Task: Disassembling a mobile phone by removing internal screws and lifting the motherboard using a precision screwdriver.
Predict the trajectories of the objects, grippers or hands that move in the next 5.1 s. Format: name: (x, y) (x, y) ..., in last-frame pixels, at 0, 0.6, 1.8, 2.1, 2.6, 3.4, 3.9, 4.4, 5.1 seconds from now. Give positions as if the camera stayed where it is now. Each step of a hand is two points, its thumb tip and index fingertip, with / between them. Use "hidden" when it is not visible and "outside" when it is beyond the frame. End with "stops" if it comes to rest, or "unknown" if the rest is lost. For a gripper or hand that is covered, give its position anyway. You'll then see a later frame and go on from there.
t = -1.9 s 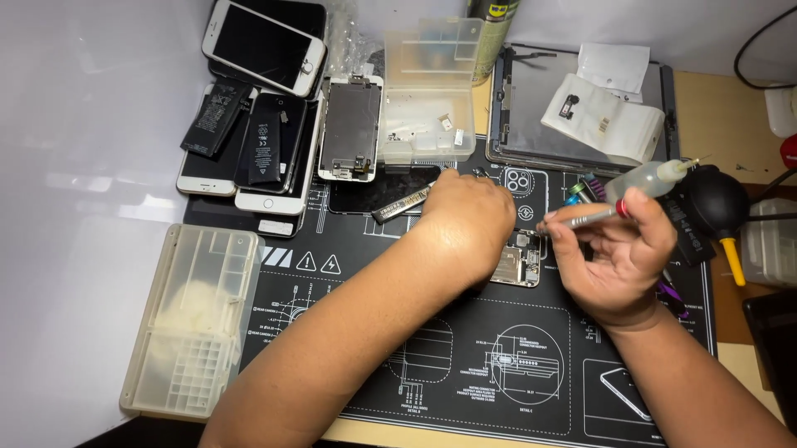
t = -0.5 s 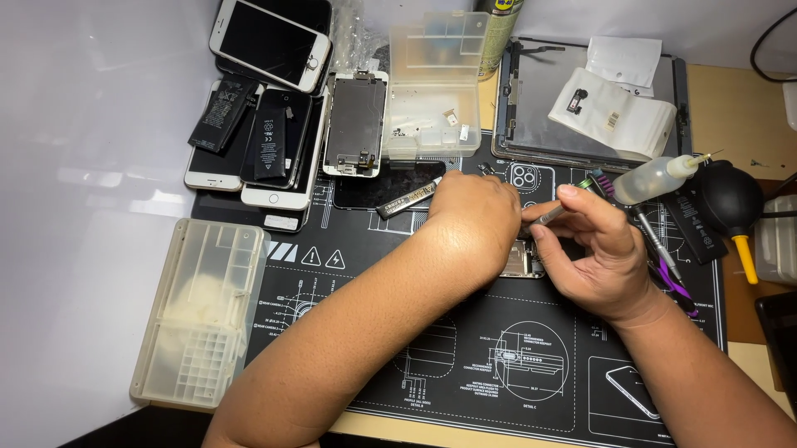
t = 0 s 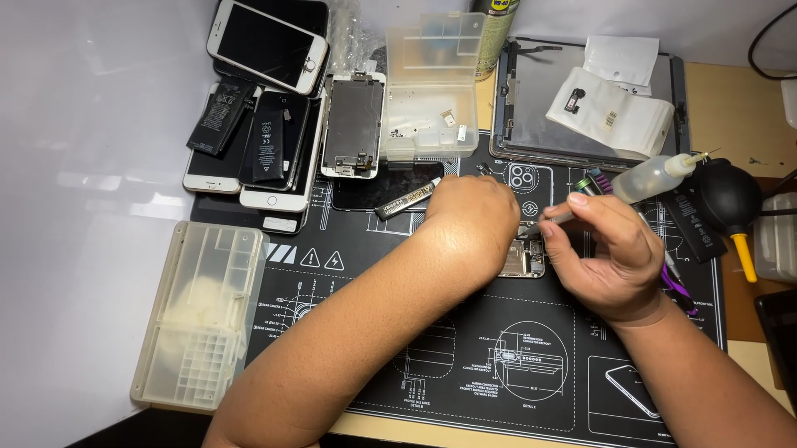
silver precision screwdriver with red cap: (557, 220) (552, 215) (584, 201) (592, 188) (574, 198) (572, 210) (594, 211) (583, 197) (572, 200)
left hand: (489, 250)/(502, 210) (491, 248)/(504, 210) (494, 247)/(505, 209) (490, 250)/(501, 207) (492, 232)/(496, 206) (489, 234)/(494, 203) (494, 251)/(495, 205) stops
right hand: (548, 220)/(576, 203) (533, 228)/(571, 189) (563, 220)/(629, 167) (565, 199)/(596, 155) (544, 202)/(552, 194) (540, 206)/(530, 199) (562, 214)/(632, 159) (559, 212)/(615, 170) (547, 213)/(601, 178)

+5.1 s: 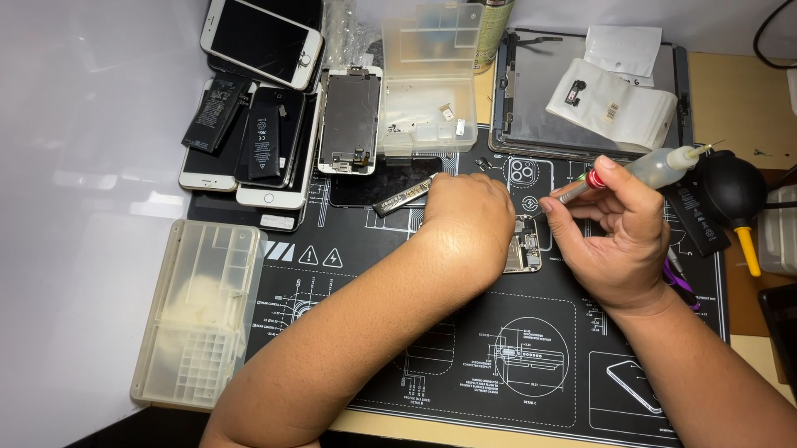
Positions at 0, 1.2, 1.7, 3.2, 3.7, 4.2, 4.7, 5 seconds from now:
silver precision screwdriver with red cap: (572, 194) (564, 188) (567, 193) (603, 172) (588, 179) (553, 220) (605, 200) (609, 219)
right hand: (546, 207)/(601, 171) (542, 207)/(587, 156) (537, 218)/(595, 161) (580, 180)/(593, 160) (572, 178)/(573, 173) (543, 207)/(536, 190) (580, 191)/(565, 178) (566, 195)/(573, 195)

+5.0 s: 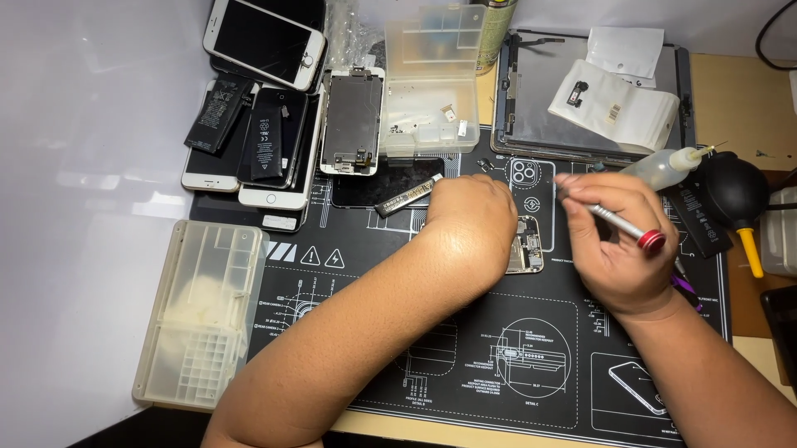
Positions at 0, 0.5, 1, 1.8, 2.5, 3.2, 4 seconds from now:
silver precision screwdriver with red cap: (613, 219) (569, 220) (560, 221) (553, 226) (554, 222) (578, 211) (591, 187)
right hand: (569, 196)/(576, 195) (541, 238)/(599, 194) (536, 239)/(581, 195) (557, 240)/(575, 199) (530, 245)/(580, 193) (563, 228)/(616, 177) (570, 195)/(581, 176)

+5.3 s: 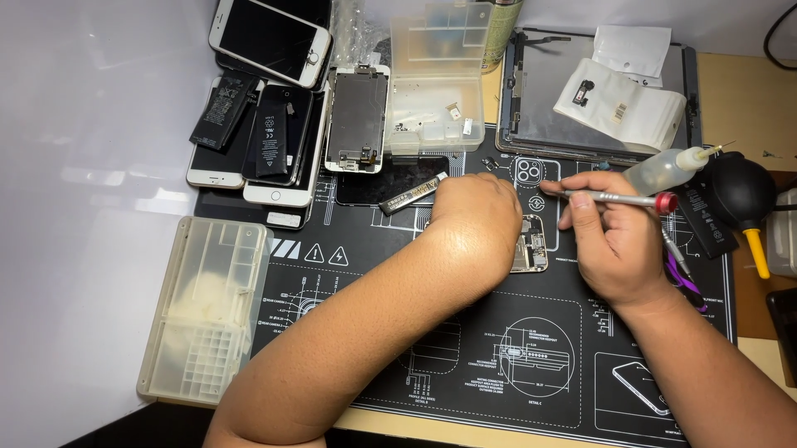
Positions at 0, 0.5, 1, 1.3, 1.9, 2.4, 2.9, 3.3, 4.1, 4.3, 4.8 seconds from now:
silver precision screwdriver with red cap: (610, 198) (591, 199) (577, 206) (576, 207) (573, 207) (569, 213) (561, 221) (561, 216) (572, 210) (575, 210) (628, 180)
left hand: (495, 249)/(501, 197) (494, 257)/(486, 193) (492, 253)/(491, 197) (491, 256)/(494, 199) (490, 254)/(494, 198) (490, 254)/(495, 202) (493, 251)/(493, 200) (490, 250)/(492, 198) (492, 253)/(488, 194) (489, 252)/(490, 198) (484, 255)/(491, 202)
right hand: (578, 193)/(567, 189) (555, 213)/(596, 163) (550, 225)/(608, 182) (550, 226)/(607, 179) (547, 228)/(606, 179) (552, 226)/(590, 192) (564, 233)/(584, 202) (547, 231)/(585, 193) (552, 237)/(600, 188) (559, 230)/(606, 184) (601, 191)/(669, 135)

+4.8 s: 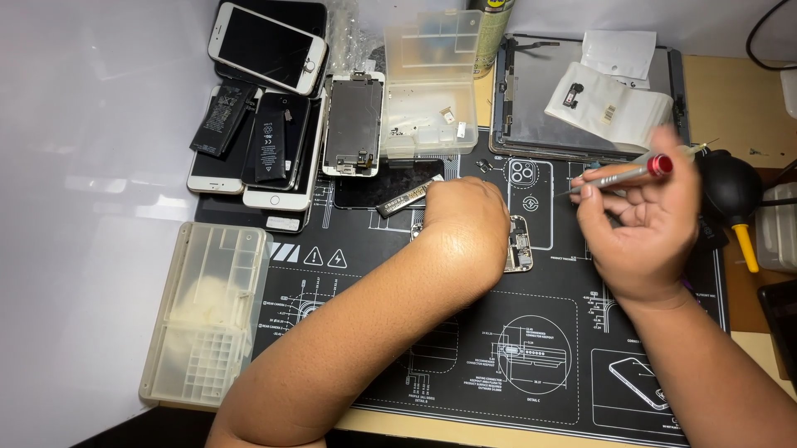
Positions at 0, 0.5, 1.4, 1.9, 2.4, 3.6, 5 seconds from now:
silver precision screwdriver with red cap: (615, 178) (607, 175) (593, 198) (629, 197) (621, 194) (562, 214) (553, 220)
right hand: (591, 189)/(653, 134) (585, 185)/(603, 155) (578, 199)/(568, 193) (602, 187)/(583, 186) (604, 192)/(591, 200) (545, 222)/(588, 187) (529, 232)/(571, 197)

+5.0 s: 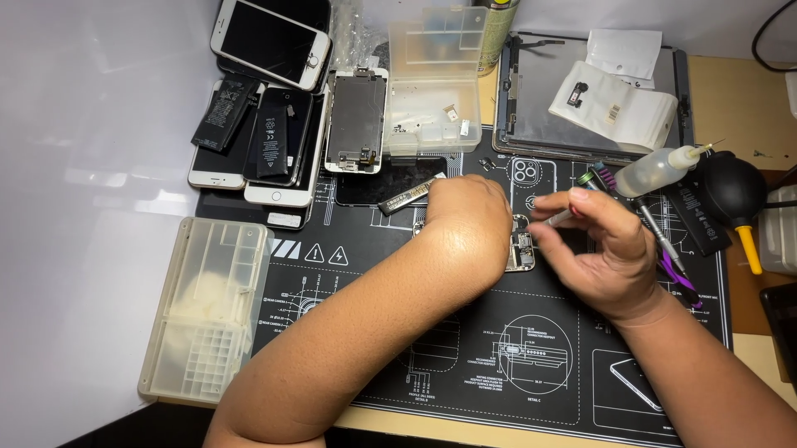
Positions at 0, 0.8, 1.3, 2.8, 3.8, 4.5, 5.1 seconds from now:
silver precision screwdriver with red cap: (558, 219) (562, 214) (566, 210) (627, 179) (615, 184) (569, 219) (596, 210)
right hand: (533, 232)/(577, 197) (541, 230)/(587, 186) (549, 230)/(593, 182) (600, 185)/(624, 158) (597, 182)/(599, 176) (557, 208)/(558, 201) (580, 208)/(576, 198)

